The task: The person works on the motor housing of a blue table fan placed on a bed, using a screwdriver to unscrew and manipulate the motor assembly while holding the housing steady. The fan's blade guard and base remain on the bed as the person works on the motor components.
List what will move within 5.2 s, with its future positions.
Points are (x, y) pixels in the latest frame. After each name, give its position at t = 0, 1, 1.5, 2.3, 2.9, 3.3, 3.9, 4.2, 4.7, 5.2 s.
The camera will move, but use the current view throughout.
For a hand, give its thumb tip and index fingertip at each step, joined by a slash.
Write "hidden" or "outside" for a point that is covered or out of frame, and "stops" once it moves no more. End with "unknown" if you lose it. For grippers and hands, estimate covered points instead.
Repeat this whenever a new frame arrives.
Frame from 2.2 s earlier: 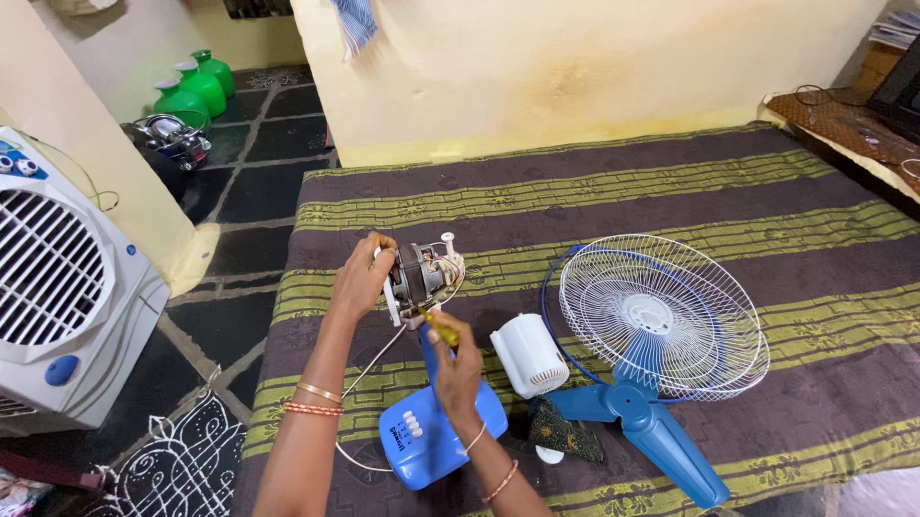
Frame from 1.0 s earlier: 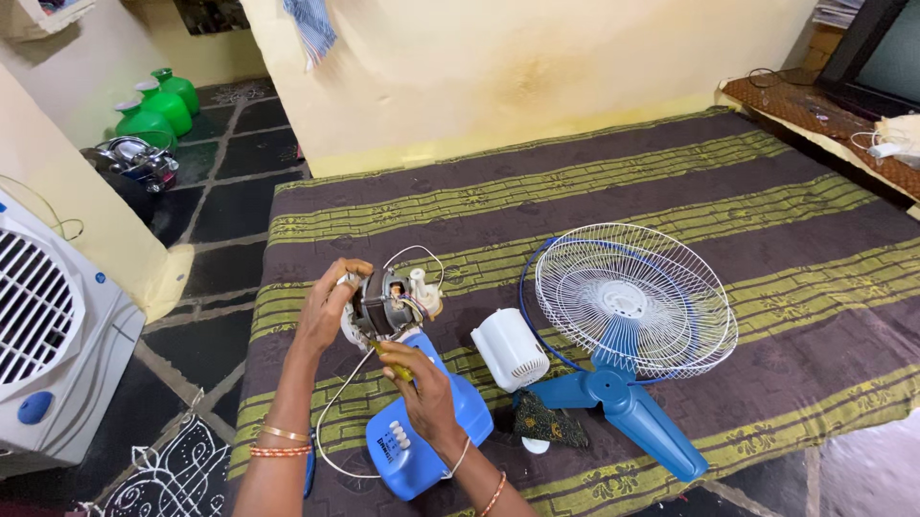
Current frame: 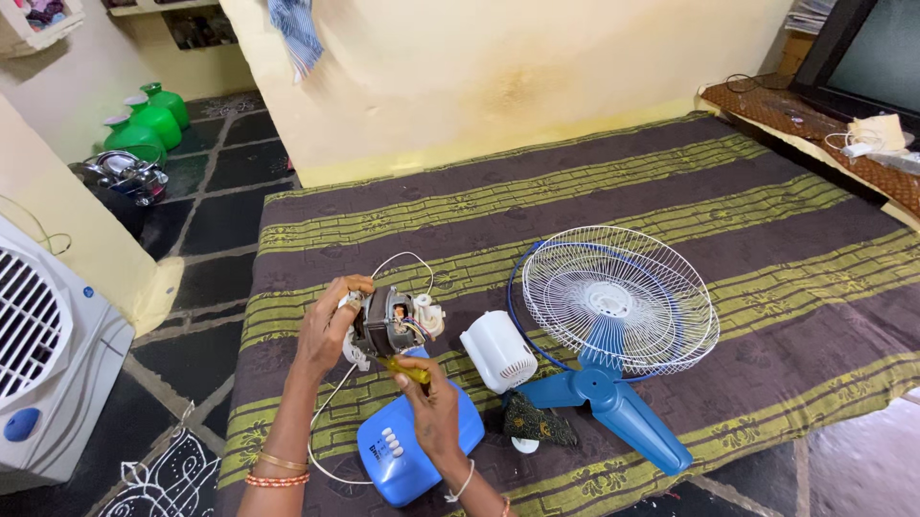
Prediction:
blue table fan body with exposed motor: (385, 322) (387, 311) (388, 314) (383, 320) (394, 324) (392, 320) (395, 327) stops
yellow-handled screwdriver: (402, 369) (392, 364) (382, 362) (399, 369) (401, 364) (400, 343) (407, 364) (400, 376) (397, 380) (398, 389)
left hand: (350, 307)/(367, 292) (354, 294)/(363, 285) (352, 296)/(362, 285) (345, 304)/(358, 291) (345, 298)/(375, 283) (344, 300)/(370, 281) (352, 297)/(376, 283) (361, 299)/(376, 285) (362, 302)/(377, 293) (378, 311)/(377, 289)
right hand: (398, 376)/(401, 364) (385, 372)/(389, 357) (373, 371)/(383, 353) (398, 374)/(400, 365) (399, 369)/(399, 359) (405, 350)/(406, 335) (411, 375)/(415, 357) (393, 391)/(403, 364) (388, 398)/(395, 374) (394, 411)/(394, 391)

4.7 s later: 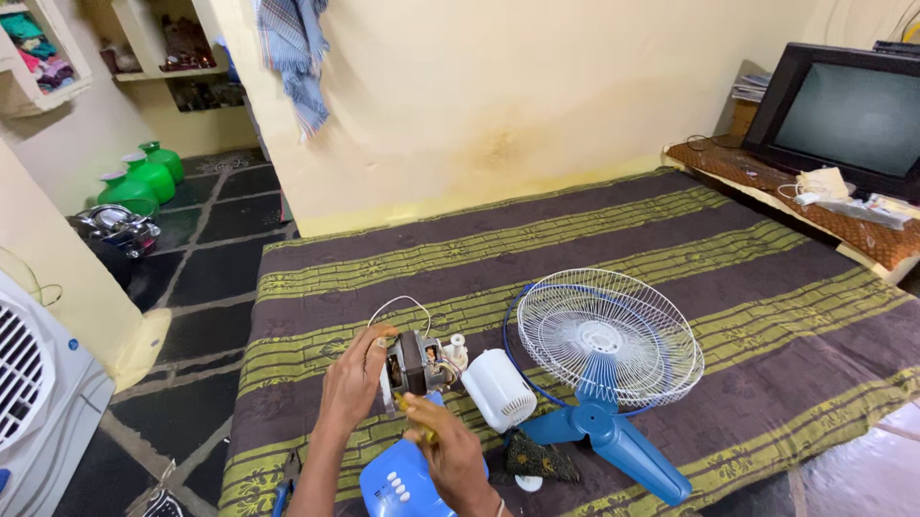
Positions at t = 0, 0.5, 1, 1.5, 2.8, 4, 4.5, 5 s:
yellow-handled screwdriver: (413, 416) (411, 427) (435, 433) (463, 407) (443, 391) (453, 381) (466, 399) (443, 389)
left hand: (379, 341)/(390, 333) (395, 348)/(390, 329) (401, 346)/(386, 334) stops
right hand: (404, 435)/(412, 410) (407, 450)/(409, 428) (430, 461)/(435, 439) (466, 411)/(462, 397) (436, 395)/(445, 389) (450, 382)/(460, 377) (468, 412)/(477, 391) (439, 401)/(447, 374)

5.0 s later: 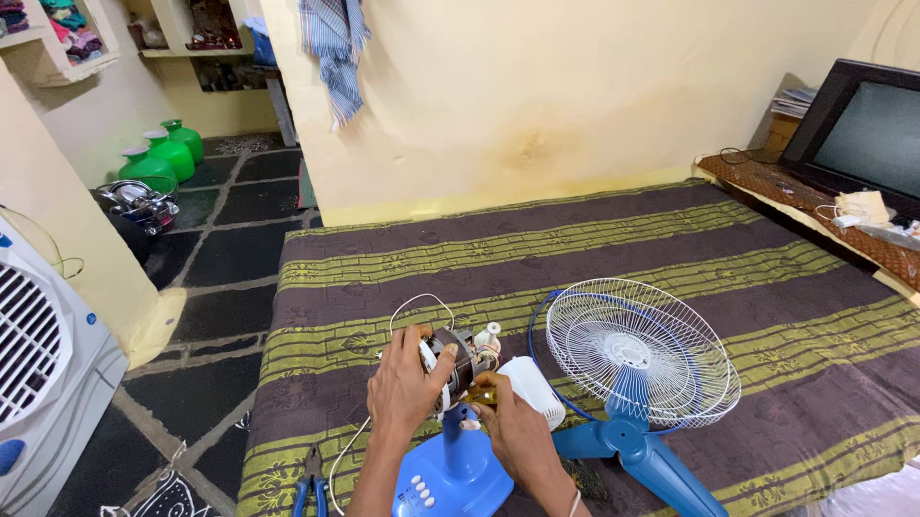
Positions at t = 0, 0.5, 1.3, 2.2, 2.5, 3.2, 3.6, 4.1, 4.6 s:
blue table fan body with exposed motor: (457, 368) (459, 370) (459, 370) (459, 376) (459, 375) (458, 371) (458, 370) (460, 376) (504, 444)
yellow-handled screwdriver: (480, 395) (476, 401) (498, 413) (504, 424) (492, 406) (484, 426) (488, 427) (514, 445) (576, 450)
left hand: (452, 350)/(427, 337) (453, 351)/(428, 339) (448, 354)/(429, 335) (450, 357)/(429, 341) (452, 357)/(428, 341) (451, 354)/(426, 341) (447, 356)/(426, 339) (473, 402)/(426, 349) (517, 504)/(460, 402)
right hand: (476, 407)/(485, 380) (470, 411)/(480, 379) (500, 413)/(509, 388) (502, 441)/(508, 429) (486, 434)/(495, 423) (483, 450)/(487, 440) (488, 449)/(489, 439) (514, 451)/(526, 432) (568, 456)/(570, 428)

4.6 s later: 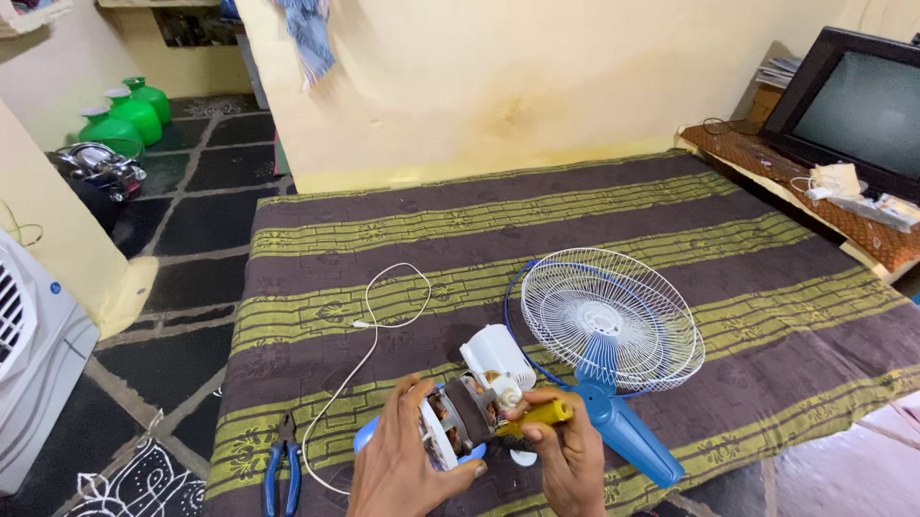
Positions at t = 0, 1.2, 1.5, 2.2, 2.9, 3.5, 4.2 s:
blue table fan body with exposed motor: (467, 412) (469, 422) (468, 421) (458, 405) (457, 402) (467, 421) (451, 371)
yellow-handled screwdriver: (538, 416) (494, 343) (507, 376) (522, 409) (538, 418) (518, 403) (536, 376)
left hand: (478, 470)/(423, 372) (486, 470)/(427, 381) (482, 465)/(426, 379) (479, 449)/(416, 368) (475, 443)/(414, 368) (481, 466)/(427, 378) (451, 403)/(401, 335)
right hand: (529, 422)/(533, 396) (484, 345)/(478, 334) (498, 382)/(494, 366) (512, 411)/(513, 395) (529, 422)/(529, 401) (506, 408)/(505, 388) (546, 351)/(532, 341)

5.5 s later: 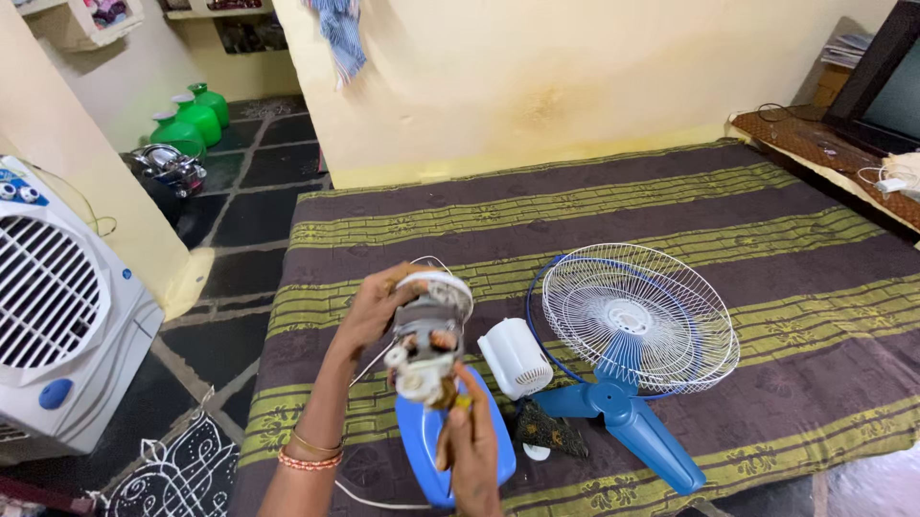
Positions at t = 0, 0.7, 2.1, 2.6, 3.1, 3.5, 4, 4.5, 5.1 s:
blue table fan body with exposed motor: (428, 333) (421, 369) (423, 376) (420, 374) (418, 376) (419, 375) (422, 377) (420, 376) (415, 376)
yellow-handled screwdriver: (459, 404) (496, 400) (492, 379) (499, 381) (495, 361) (505, 393) (495, 381) (505, 375) (499, 373)
left hand: (427, 283)/(439, 274) (440, 320)/(420, 311) (443, 327)/(435, 327) (439, 325)/(433, 323) (439, 320)/(432, 323) (438, 317)/(432, 321) (438, 315)/(429, 321) (431, 309)/(426, 317) (430, 316)/(424, 320)
right hand: (457, 406)/(459, 371) (488, 412)/(487, 378) (481, 385)/(490, 381) (494, 381)/(498, 372) (497, 359)/(499, 352) (500, 393)/(505, 386) (494, 383)/(501, 372) (507, 375)/(510, 364) (501, 374)/(503, 366)

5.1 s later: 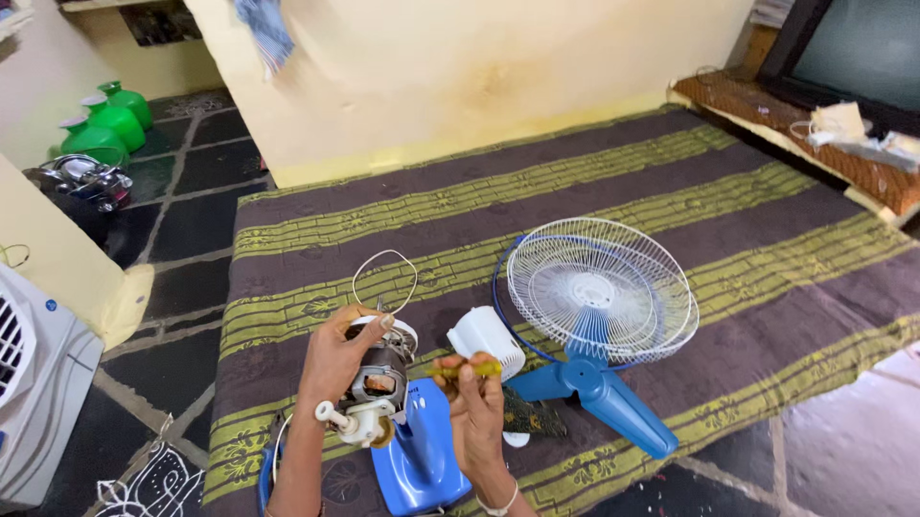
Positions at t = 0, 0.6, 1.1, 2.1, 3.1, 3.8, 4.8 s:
blue table fan body with exposed motor: (378, 385) (378, 387) (379, 387) (378, 387) (388, 380) (394, 376) (400, 374)
yellow-handled screwdriver: (467, 371) (464, 398) (468, 393) (457, 391) (477, 408) (429, 413) (453, 411)
right hand: (469, 371)/(470, 363) (460, 397)/(463, 389) (463, 396)/(467, 390) (451, 396)/(455, 390) (483, 408)/(487, 398) (411, 419)/(414, 404) (432, 418)/(439, 402)

